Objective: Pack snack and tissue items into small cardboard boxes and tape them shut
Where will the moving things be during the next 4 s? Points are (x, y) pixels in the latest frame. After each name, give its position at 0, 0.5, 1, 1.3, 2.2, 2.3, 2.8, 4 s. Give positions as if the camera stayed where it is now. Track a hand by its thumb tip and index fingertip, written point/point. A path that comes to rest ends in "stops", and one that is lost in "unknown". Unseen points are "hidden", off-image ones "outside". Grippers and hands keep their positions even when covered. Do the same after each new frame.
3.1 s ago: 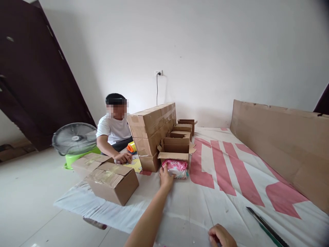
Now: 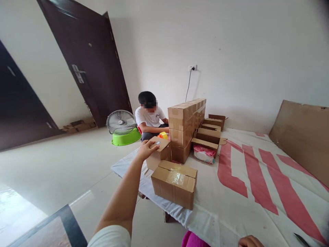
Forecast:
small taped cardboard box: (174, 184) (174, 184) (239, 215) (252, 221) (253, 223) (253, 224) (256, 225) (267, 236)
small taped cardboard box with white sticker: (159, 152) (175, 156) stops
green utility knife: (302, 241) (302, 241) (302, 241) outside (259, 208) (251, 204) (287, 212) hidden
left hand: (159, 145)/(156, 142) (173, 157)/(164, 148) (211, 214)/(210, 207) (224, 224)/(223, 208) (227, 222)/(233, 216) (227, 221)/(232, 214) (227, 221)/(233, 215) (228, 221)/(232, 225)

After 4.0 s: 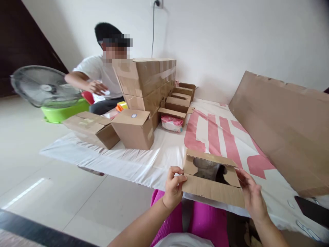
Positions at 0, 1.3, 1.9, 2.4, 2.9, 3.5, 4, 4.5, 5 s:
left hand: (184, 178)/(187, 179) (194, 172)/(200, 161) (191, 167)/(198, 161) (191, 164)/(198, 159) (192, 165)/(198, 159) (192, 165)/(199, 161) stops
right hand: (249, 185)/(238, 169) (224, 198)/(236, 186) (215, 175)/(216, 162) (209, 171)/(207, 167) (209, 166)/(206, 170) (209, 167)/(208, 171) (208, 170)/(207, 171) (209, 166)/(210, 159) (210, 167)/(211, 162)

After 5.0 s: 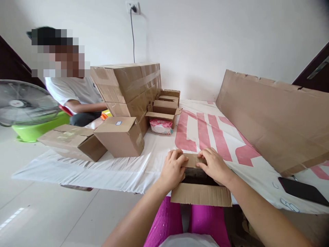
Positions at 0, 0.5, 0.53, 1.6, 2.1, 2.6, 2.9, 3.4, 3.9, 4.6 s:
small taped cardboard box: (200, 179) (200, 179) (200, 179) (200, 178) (200, 177) (200, 175) stops
left hand: (181, 166)/(188, 161) (181, 167)/(187, 161) (181, 167)/(188, 161) (182, 165)/(188, 160) (183, 165)/(188, 160) (183, 162)/(187, 158) stops
right hand: (199, 163)/(199, 159) (199, 164)/(202, 164) (199, 164)/(201, 162) (203, 160)/(199, 158) (203, 160)/(198, 158) (199, 155)/(197, 156) (199, 152)/(196, 152) (205, 172)/(205, 176) (205, 156)/(201, 152) (202, 152)/(197, 150)

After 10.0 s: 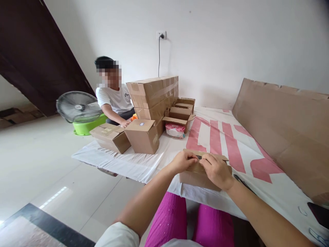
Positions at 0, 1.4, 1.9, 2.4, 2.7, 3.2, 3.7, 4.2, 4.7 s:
small taped cardboard box: (204, 171) (211, 173) (212, 175) (210, 174) (207, 171) (205, 174) (177, 134) stops
white and yellow snack packet: hidden hidden (207, 167) (207, 167) (207, 167) (199, 170) (238, 166) (220, 175) (221, 132)
left hand: (197, 160)/(199, 162) (200, 164)/(202, 166) (199, 175)/(201, 177) (201, 186)/(194, 169) (194, 170)/(188, 159) (185, 164)/(181, 155) (166, 130)/(162, 126) (211, 173)/(207, 161) (214, 129)/(211, 127)

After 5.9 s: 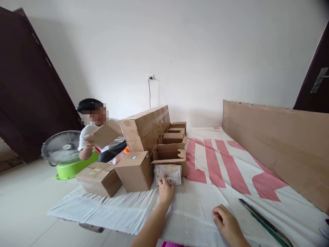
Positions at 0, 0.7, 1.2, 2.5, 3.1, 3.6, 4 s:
small taped cardboard box with white sticker: (135, 171) (135, 171) (135, 171) (199, 197) (206, 191) stops
green utility knife: (265, 224) (265, 224) (265, 224) (265, 224) (263, 224) (255, 208) (204, 179)
white and yellow snack packet: (169, 174) (175, 161) stops
left hand: (171, 184)/(166, 177) (183, 185)/(180, 176) (138, 162)/(136, 158) (164, 179)/(172, 178) (181, 194)/(180, 189) (192, 193)/(191, 185) (192, 193)/(190, 184)
right hand: (215, 215)/(213, 217) (213, 215)/(214, 219) (213, 216)/(213, 220) (218, 214)/(220, 189) (245, 209)/(246, 204) (247, 197)/(249, 190) (201, 177)/(191, 173)

